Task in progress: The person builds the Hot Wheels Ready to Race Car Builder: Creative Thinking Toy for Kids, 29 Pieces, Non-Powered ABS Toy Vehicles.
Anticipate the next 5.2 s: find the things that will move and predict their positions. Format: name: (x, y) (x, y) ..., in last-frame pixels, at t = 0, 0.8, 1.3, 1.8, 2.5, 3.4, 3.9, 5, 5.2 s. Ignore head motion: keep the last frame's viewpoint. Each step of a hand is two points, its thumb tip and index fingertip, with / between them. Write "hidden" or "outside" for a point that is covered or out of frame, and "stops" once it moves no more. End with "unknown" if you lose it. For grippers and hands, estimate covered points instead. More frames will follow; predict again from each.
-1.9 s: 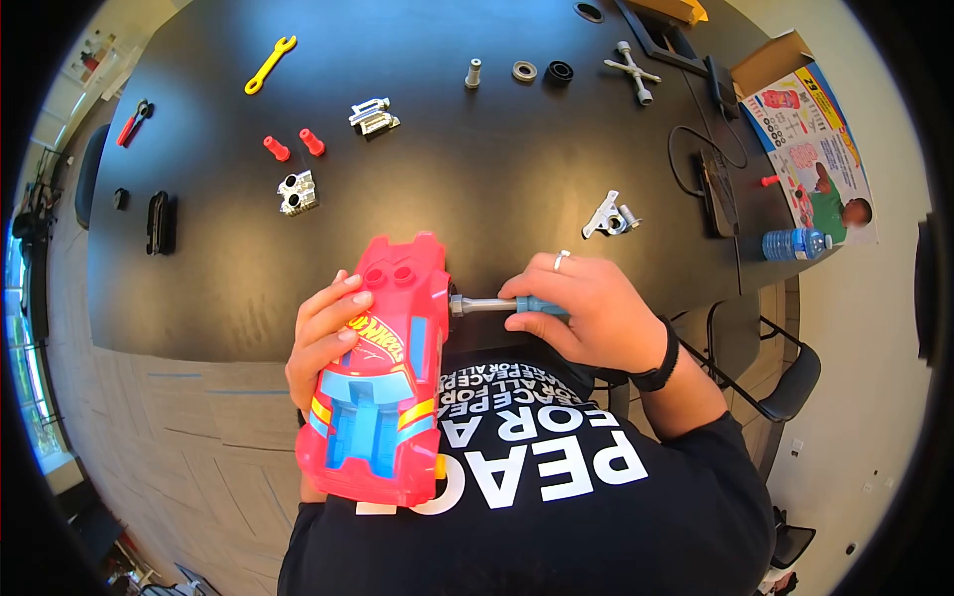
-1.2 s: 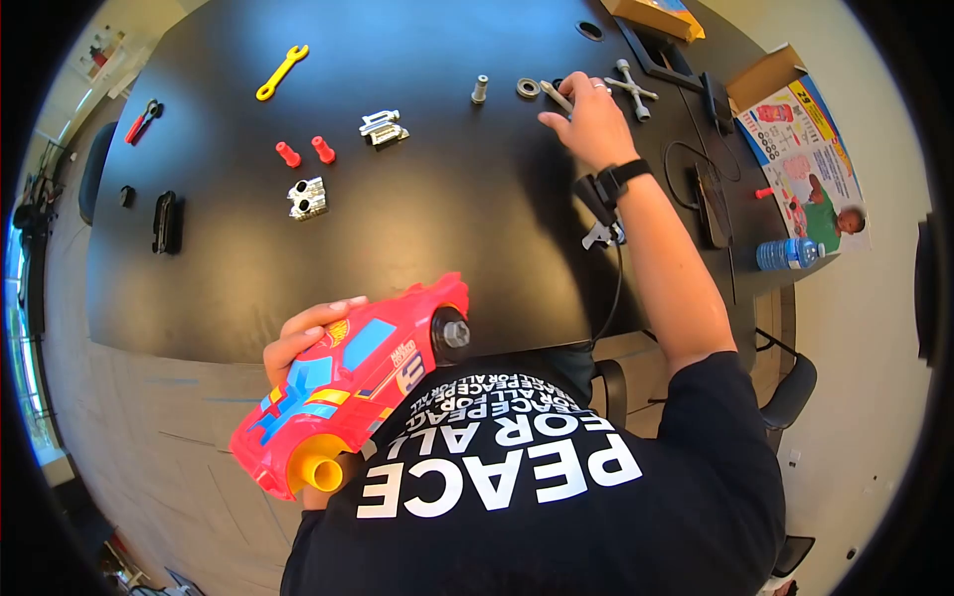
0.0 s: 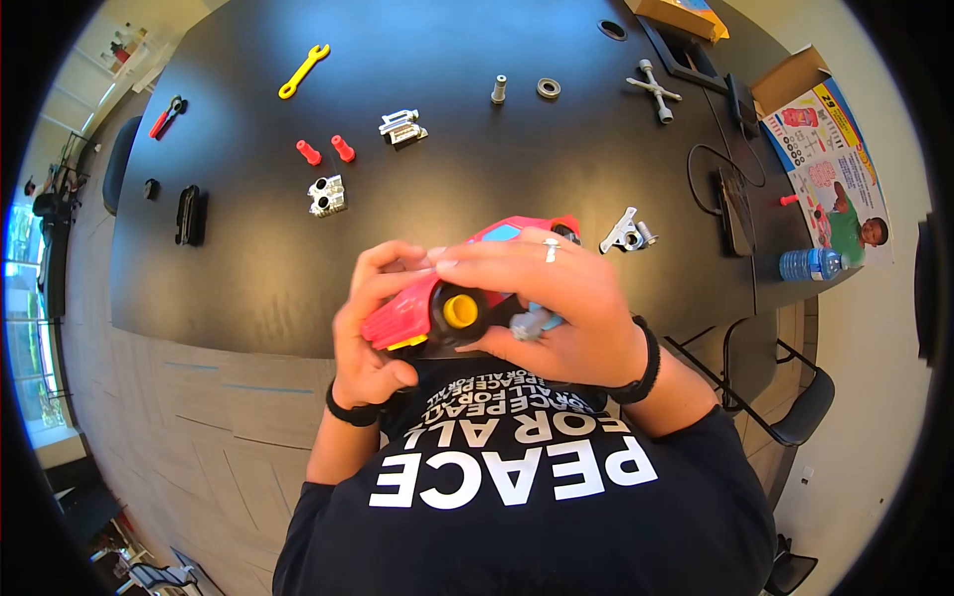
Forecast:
red toy car: (470, 276) (443, 261) (433, 261) (480, 241) (477, 242) (456, 237) (451, 238) stops
blue-handled screwdriver: (534, 320) (547, 83) (562, 225) (470, 348) (482, 336) (518, 317) (539, 306) (620, 227) (592, 204)
black toy tire: (459, 310) (370, 320) (385, 294) (390, 299) (399, 318) stops
silver wheel rim: (549, 88) (542, 88) (455, 238) (405, 299) (419, 314) (422, 313) (414, 311) (418, 318) (412, 319)
short gray bolt: (645, 232) (645, 232) (645, 232) (645, 232) (645, 232) (645, 232) (645, 232) (581, 225) (563, 206)
left hand: (434, 370)/(414, 261) (371, 330)/(345, 277) (419, 313)/(376, 256) (428, 315)/(380, 261) (443, 343)/(411, 277) (459, 311)/(406, 284) (471, 322)/(396, 277) (435, 300)/(394, 278) (433, 306)/(390, 281)
right hand: (478, 324)/(449, 267) (540, 105)/(535, 84) (477, 249)/(465, 231) (438, 325)/(418, 318) (464, 325)/(434, 330) (476, 346)/(424, 332) (526, 324)/(500, 272) (576, 238)/(594, 210) (555, 220)/(579, 198)

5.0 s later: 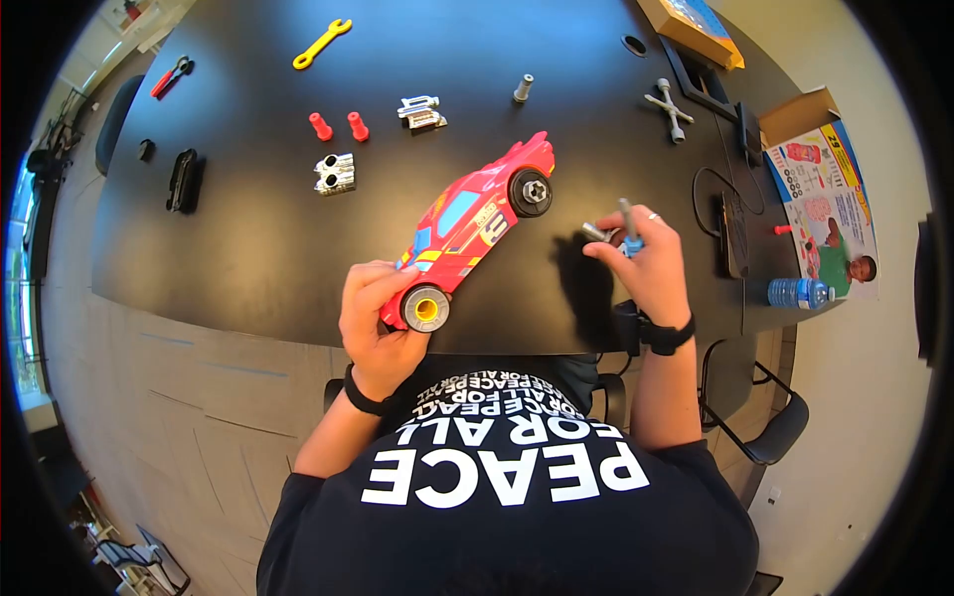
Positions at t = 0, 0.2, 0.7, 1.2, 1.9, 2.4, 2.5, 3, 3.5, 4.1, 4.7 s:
red toy car: (467, 228) (462, 230) (431, 234) (440, 221) (424, 223) (429, 228) (430, 228) (429, 227) (438, 228) (444, 232) (444, 266)
blue-handled screwdriver: (630, 238) (602, 213) (525, 102) (502, 286) (549, 307) (535, 322) (535, 322) (528, 329) (531, 333) (527, 343) (579, 280)
black toy tire: (425, 308) (418, 309) (376, 315) (411, 300) (433, 308) hidden hidden hidden hidden hidden hidden
silver wheel rim: (426, 310) (420, 311) (376, 317) (414, 302) (437, 308) (457, 314) (458, 314) hidden hidden hidden hidden
long gray bolt: (523, 88) (523, 88) (495, 158) (436, 314) (449, 309) (468, 316) (468, 316) (470, 316) (471, 321) (474, 327) hidden
short gray bolt: (595, 232) (575, 212) (566, 204) (558, 196) stops
left hand: (443, 293)/(408, 267) (440, 299)/(402, 269) (409, 304)/(360, 275) (424, 289)/(397, 256) (415, 295)/(422, 270) (430, 304)/(454, 283) (431, 304)/(455, 284) (434, 307)/(459, 287) (442, 310)/(464, 292) (448, 316)/(468, 299) (399, 346)/(422, 344)
right hand: (587, 245)/(607, 219) (564, 224)/(590, 206) (517, 115)/(510, 80) (451, 300)/(424, 297) (555, 326)/(516, 271) (545, 325)/(540, 270) (541, 327)/(538, 267) (524, 336)/(526, 288) (527, 323)/(536, 316) (506, 363)/(505, 331) (548, 282)/(548, 245)

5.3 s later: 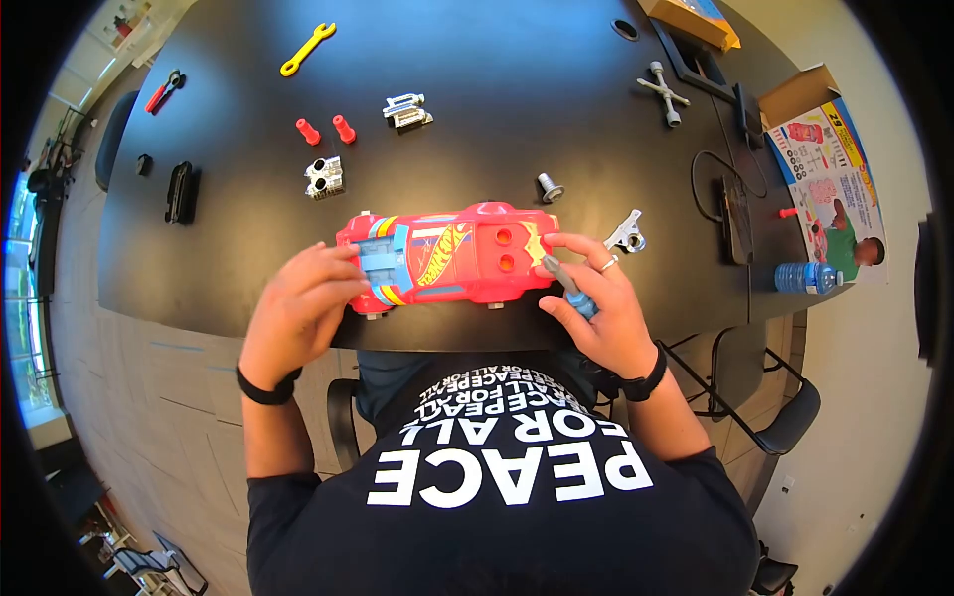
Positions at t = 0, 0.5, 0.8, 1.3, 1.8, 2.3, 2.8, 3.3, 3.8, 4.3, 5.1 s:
blue-handled screwdriver: (572, 294) (611, 291) (594, 290) (564, 286) (538, 269) (604, 250) (634, 236) (534, 214) (584, 213) (525, 200) (507, 195)
chrome engine cover with two holes: (324, 176) (330, 179) (419, 275) (513, 285) (488, 255) (494, 257) stops
red plastic screw: (307, 131) (307, 131) (307, 131) (307, 131) (307, 131) (307, 131) (284, 156) (492, 206) (499, 238) hidden hidden
left hand: (343, 294)/(362, 281) (322, 200)/(336, 151) (400, 271)/(435, 243) (442, 284)/(473, 261) (406, 300)/(437, 250) (279, 132)/(285, 88) (272, 151)/(275, 146) (487, 227)/(497, 216) (491, 247)/(494, 215) (503, 240)/(497, 216) (496, 237)/(507, 207)
right hand: (541, 299)/(544, 264) (569, 289)/(579, 274) (555, 298)/(545, 266) (518, 309)/(527, 276) (512, 267)/(505, 243) (579, 250)/(569, 229) (624, 236)/(629, 210) (537, 235)/(521, 188) (601, 223)/(616, 167) (520, 212)/(489, 146) (494, 218)/(523, 177)

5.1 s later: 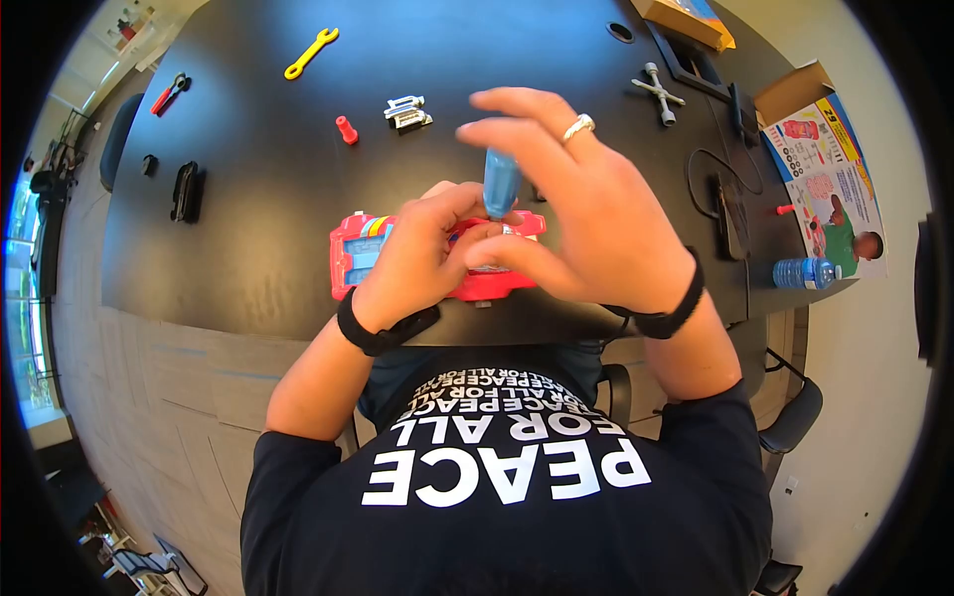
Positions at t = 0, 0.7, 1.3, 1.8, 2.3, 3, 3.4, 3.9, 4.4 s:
blue-handled screwdriver: (501, 186) (527, 198) (552, 226) (571, 248) (616, 244) (570, 221) (576, 223) (562, 229) (507, 245)
chrome engine cover with two holes: (495, 255) (494, 258) (493, 257) (485, 252) (485, 252) (485, 252) (485, 252) (485, 255) (474, 260)
red plastic screw: (346, 130) (346, 130) (346, 130) (346, 130) (359, 104) (444, 196) (495, 255) (494, 261) hidden
left hand: (493, 231)/(504, 202) (490, 234)/(500, 214) (489, 234)/(498, 213) (330, 109)/(335, 82) (344, 112)/(337, 113) (476, 257)/(501, 229) (481, 264)/(486, 243) (499, 277)/(496, 237) (501, 265)/(488, 243)
right hand: (489, 209)/(516, 168) (492, 201)/(521, 176) (484, 204)/(498, 188) (590, 268)/(593, 235) (638, 237)/(655, 189) (607, 218)/(635, 112) (611, 219)/(638, 117) (583, 225)/(602, 135) (508, 258)/(493, 203)

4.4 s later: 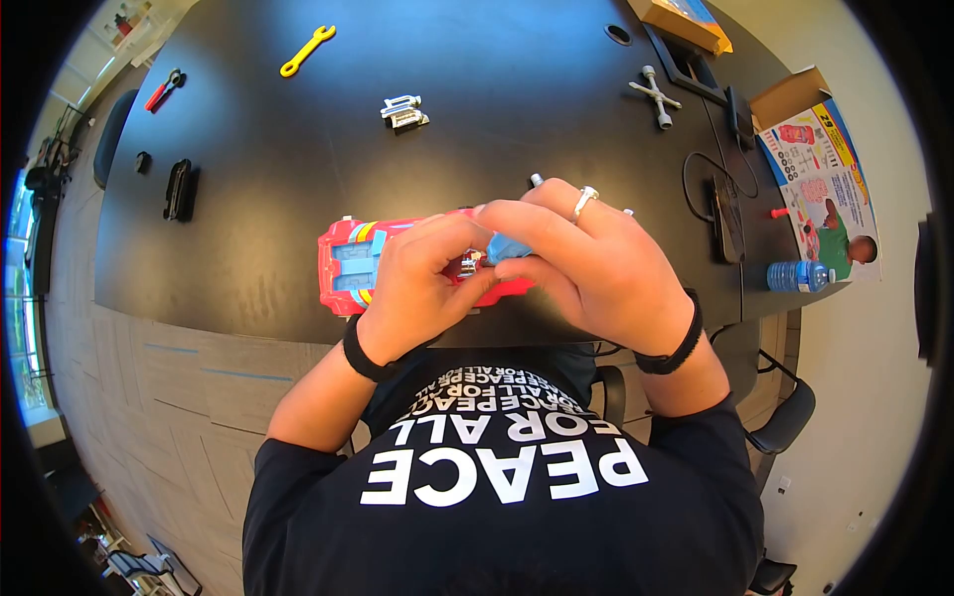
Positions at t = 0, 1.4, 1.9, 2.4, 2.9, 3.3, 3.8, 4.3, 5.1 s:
blue-handled screwdriver: (507, 249) hidden (513, 243) (503, 252) (575, 284) (589, 287) (579, 281) (583, 275) (590, 265)
chrome engine cover with two holes: (471, 262) hidden hidden hidden (491, 253) stops
chrome engine block: (404, 112) (404, 112) (404, 112) (404, 112) (404, 112) (405, 116) (373, 142) (359, 145) (370, 266)
left hand: (498, 267)/(486, 246) (491, 275)/(504, 248) (503, 273)/(506, 246) (486, 267)/(502, 238) (340, 142)/(383, 108) (372, 134)/(406, 114) (339, 151)/(387, 122) (351, 173)/(369, 124) (383, 320)/(381, 213)
right hand: (508, 261)/(494, 206) (490, 298)/(503, 247) (495, 260)/(520, 215) (500, 270)/(484, 230) (584, 270)/(591, 224) (586, 274)/(597, 236) (578, 266)/(587, 229) unknown

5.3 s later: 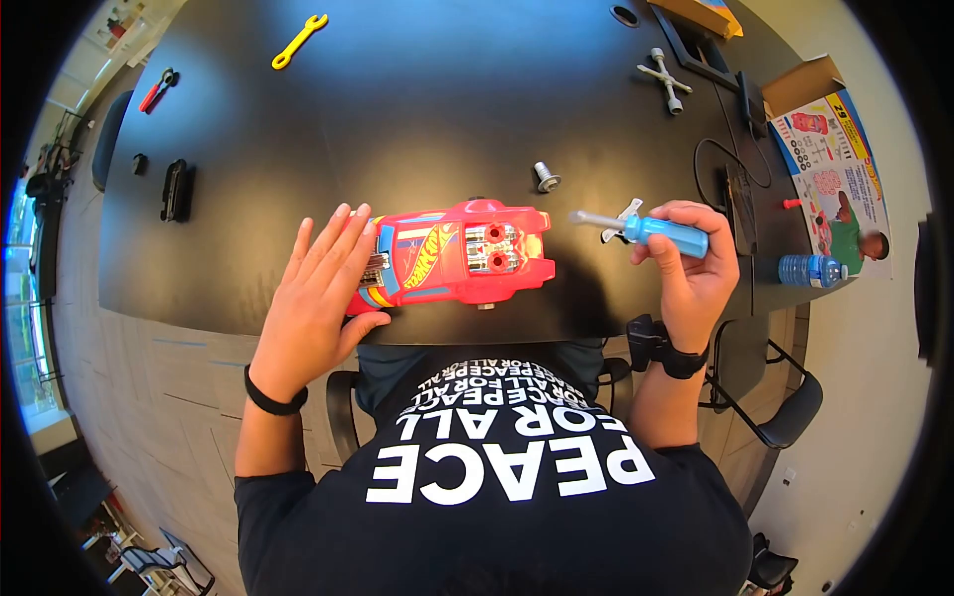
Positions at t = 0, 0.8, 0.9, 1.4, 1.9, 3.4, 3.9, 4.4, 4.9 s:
red toy car: (444, 255) (427, 201) (427, 196) (437, 190) (414, 173) (420, 202) (416, 206) (412, 207) (399, 209)
blue-handled screwdriver: (634, 228) (567, 227) (540, 257) (569, 243) (663, 235) (502, 348) (515, 373) (520, 370) (495, 364)
chrome bracket with ring: (625, 219) (625, 219) (625, 219) (625, 219) (630, 225) (460, 286) (458, 291) (457, 325) (438, 299)
chrome engine cover with two holes: (490, 247) (471, 184) (472, 183) (478, 178) (423, 118) hidden hidden hidden hidden
chrome engine block: (371, 268) (367, 212) (365, 209) hidden hidden hidden hidden hidden hidden
red plastic screw: (495, 234) (473, 171) (474, 168) (482, 164) hidden hidden hidden hidden hidden
red plastic screw: (498, 261) (478, 195) (478, 192) (484, 187) hidden hidden hidden hidden hidden
left hand: (381, 313)/(372, 218) (361, 244)/(361, 173) (361, 239)/(362, 169) (391, 242)/(415, 130) (401, 254)/(363, 139) (381, 238)/(444, 178) (369, 238)/(439, 176) (366, 240)/(433, 175) (353, 240)/(424, 178)
right hand: (648, 231)/(669, 209) (574, 243)/(599, 231) (551, 270)/(569, 246) (562, 260)/(569, 236) (633, 232)/(646, 206) (480, 314)/(464, 299) (484, 327)/(473, 315) (488, 330)/(472, 310) (475, 315)/(451, 306)

